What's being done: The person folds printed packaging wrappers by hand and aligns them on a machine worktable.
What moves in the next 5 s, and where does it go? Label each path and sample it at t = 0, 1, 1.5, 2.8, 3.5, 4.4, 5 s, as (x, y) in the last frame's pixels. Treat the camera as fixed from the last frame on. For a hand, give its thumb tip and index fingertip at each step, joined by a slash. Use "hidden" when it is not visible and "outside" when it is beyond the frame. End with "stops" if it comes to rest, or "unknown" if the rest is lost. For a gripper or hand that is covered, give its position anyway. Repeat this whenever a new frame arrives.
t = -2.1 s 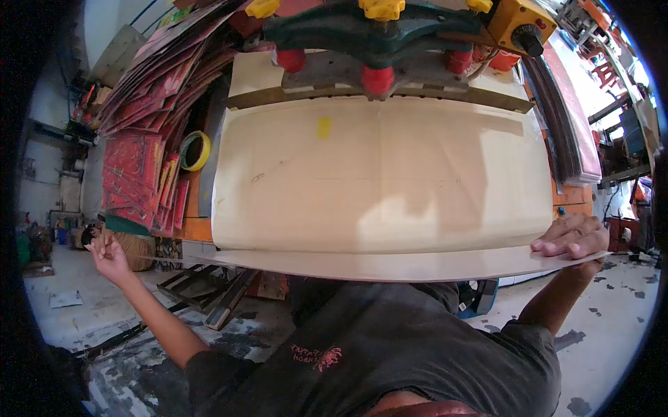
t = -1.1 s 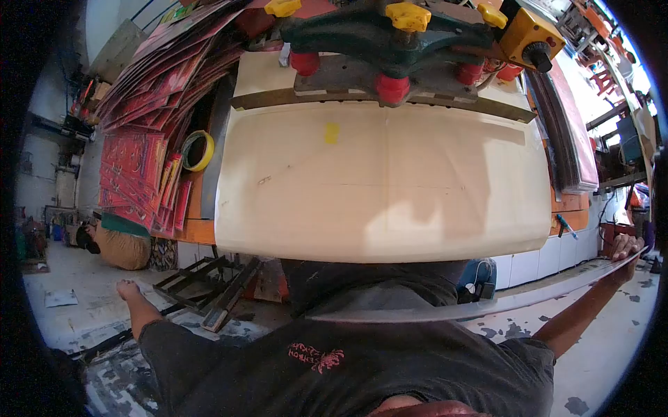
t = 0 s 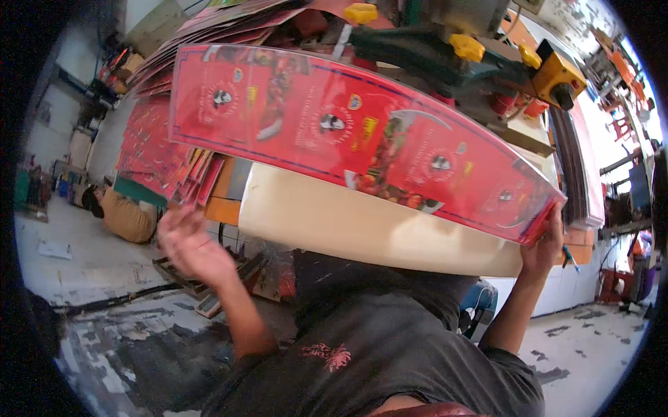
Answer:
long red printed wrapper in clear plastic: (371, 130) (266, 174) (271, 175) (262, 171) (285, 153) (295, 127) (250, 170)
left hand: (168, 234)/(173, 208) (233, 163)/(238, 144) (239, 158)/(247, 140) (242, 170)/(248, 156) (279, 180)/(285, 164) (297, 178)/(307, 160) (223, 157)/(228, 141)
right hand: (560, 210)/(552, 190) (394, 328)/(378, 306) (395, 317)/(382, 314) (376, 318)/(369, 308) (379, 292)/(372, 301) (377, 290)/(370, 299) (391, 297)/(380, 296)

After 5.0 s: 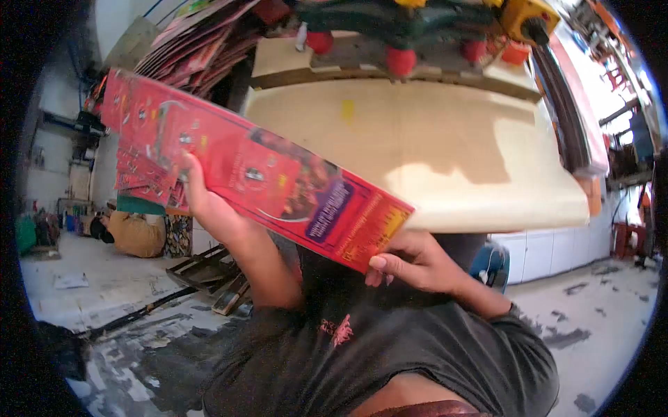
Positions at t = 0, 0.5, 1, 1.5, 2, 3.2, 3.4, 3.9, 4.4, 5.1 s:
long red printed wrapper in clear plastic: (214, 156) (224, 165) (233, 165) (219, 160) (221, 157) (216, 161) (212, 165) (215, 166) (216, 166) (241, 165)
left hand: (191, 151)/(197, 136) (188, 160)/(197, 142) (194, 160)/(201, 144) (190, 162)/(195, 148) (192, 164)/(194, 151) (188, 169)/(186, 156) (183, 175)/(185, 159) (182, 176)/(188, 158) (183, 179)/(187, 161) (204, 171)/(204, 156)
right hand: (376, 263)/(366, 265) (372, 269)/(363, 262) (370, 235)/(375, 250) (387, 303)/(402, 302) (508, 313)/(521, 293) (413, 201)/(399, 183) (408, 182)/(402, 158) (397, 188)/(386, 181) (398, 188)/(386, 184) (409, 178)/(404, 193)

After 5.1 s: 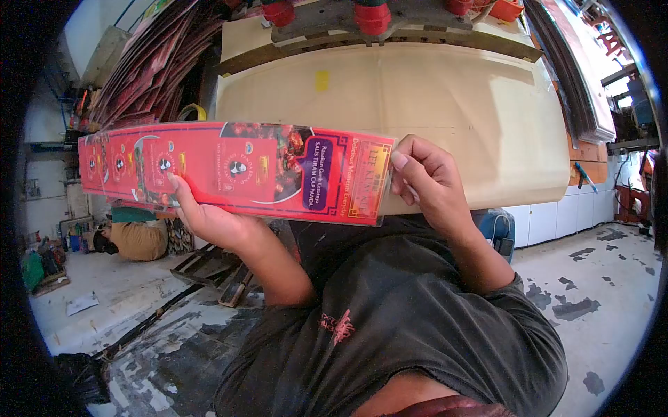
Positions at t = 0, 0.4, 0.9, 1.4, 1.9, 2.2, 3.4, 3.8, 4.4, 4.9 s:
long red printed wrapper in clear plastic: (204, 167) (188, 167) (184, 166) (101, 112) (144, 17) (143, 15) hidden hidden hidden hidden
long red printed wrapper in clear plastic: (580, 75) (580, 75) (580, 75) (580, 75) (580, 75) (580, 75) (580, 75) (580, 75) (597, 44) hidden
left hand: (173, 177)/(174, 159) (156, 184)/(160, 165) (158, 177)/(162, 160) (79, 128)/(86, 114) (122, 43)/(112, 43) (135, 41)/(138, 33) (224, 173)/(224, 145) (244, 165)/(250, 139) (249, 160)/(254, 140) (249, 160)/(255, 141)
right hand: (397, 154)/(393, 171) (377, 180)/(383, 188) (375, 199)/(384, 203) (375, 199)/(386, 205) (376, 197)/(387, 203) (375, 195)/(386, 202) (619, 129)/(625, 130) (616, 128)/(615, 131) (632, 112)/(623, 110) (626, 107)/(623, 97)

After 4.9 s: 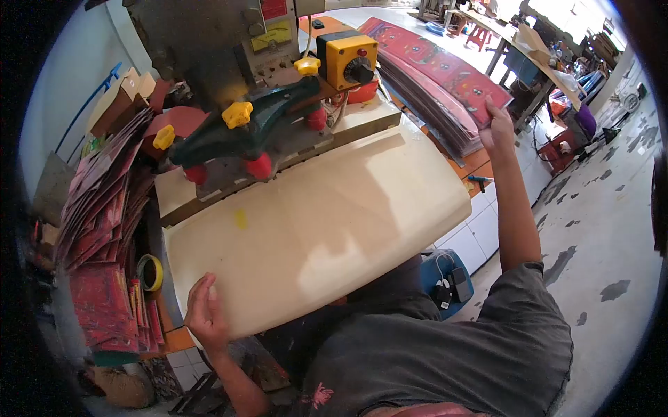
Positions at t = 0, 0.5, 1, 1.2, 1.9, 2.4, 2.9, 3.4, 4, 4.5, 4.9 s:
long red printed wrapper in clear plastic: (438, 63) (481, 51) (420, 95) (360, 196) (306, 242) (313, 238) (314, 252) (314, 255) (316, 257) (316, 250) (293, 251)
left hand: (209, 294)/(208, 279) (211, 290)/(211, 278) (203, 320)/(203, 275) (153, 340)/(183, 279) (166, 301)/(166, 293) (176, 287)/(172, 282) (170, 290)/(170, 283) (171, 290)/(169, 283) (171, 290)/(170, 283) (171, 291)/(170, 285) (171, 295)/(163, 283)
right hand: (487, 97)/(482, 92) (542, 168)/(536, 159) (518, 186)/(513, 177) (511, 183)/(502, 170) (407, 170)/(409, 171) (409, 168)/(406, 169) (423, 176)/(410, 161) (422, 178)/(413, 166) (422, 178)/(415, 169) (418, 172)/(411, 154) (416, 165)/(413, 152)

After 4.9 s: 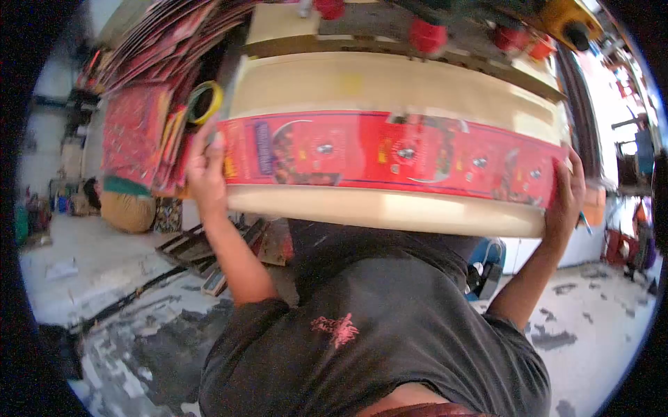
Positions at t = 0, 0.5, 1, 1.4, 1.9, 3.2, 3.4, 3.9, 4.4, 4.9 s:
long red printed wrapper in clear plastic: (402, 153) (388, 149) (392, 141) (395, 127) (405, 123) (406, 128) (405, 122) (393, 128) (387, 148) (393, 153)
left hand: (217, 137)/(215, 119) (218, 137)/(217, 117) (207, 150)/(212, 126) (212, 146)/(219, 153) (208, 140)/(216, 143) (207, 147)/(214, 152) (203, 148)/(212, 155) (202, 141)/(211, 134) (203, 137)/(210, 120) (202, 138)/(209, 118)

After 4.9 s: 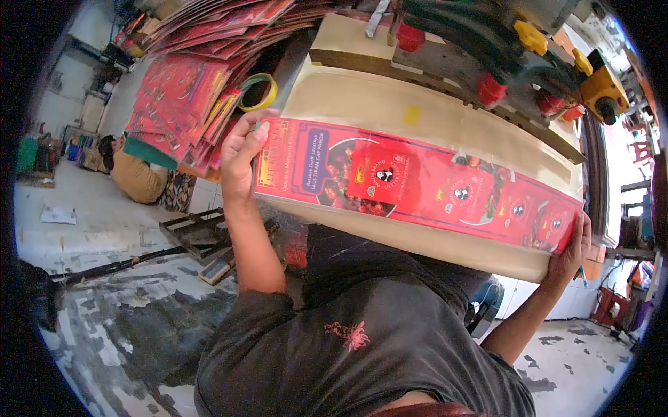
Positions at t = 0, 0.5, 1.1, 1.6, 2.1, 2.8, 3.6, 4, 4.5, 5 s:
long red printed wrapper in clear plastic: (438, 188) (469, 181) (480, 179) (480, 146) (479, 140) (451, 129) (451, 130) (466, 138) (476, 138) (468, 137)
left hand: (261, 130)/(270, 112) (289, 130)/(281, 106) (298, 126)/(296, 107) (321, 99)/(312, 89) (325, 94)/(312, 88) (323, 91)/(317, 85) (322, 93)/(317, 87) (327, 92)/(317, 91) (328, 91)/(317, 88) (322, 95)/(313, 90)
right hand: (580, 217)/(574, 208) (584, 219)/(575, 212) (571, 211)/(576, 204) (566, 193)/(566, 181) stops

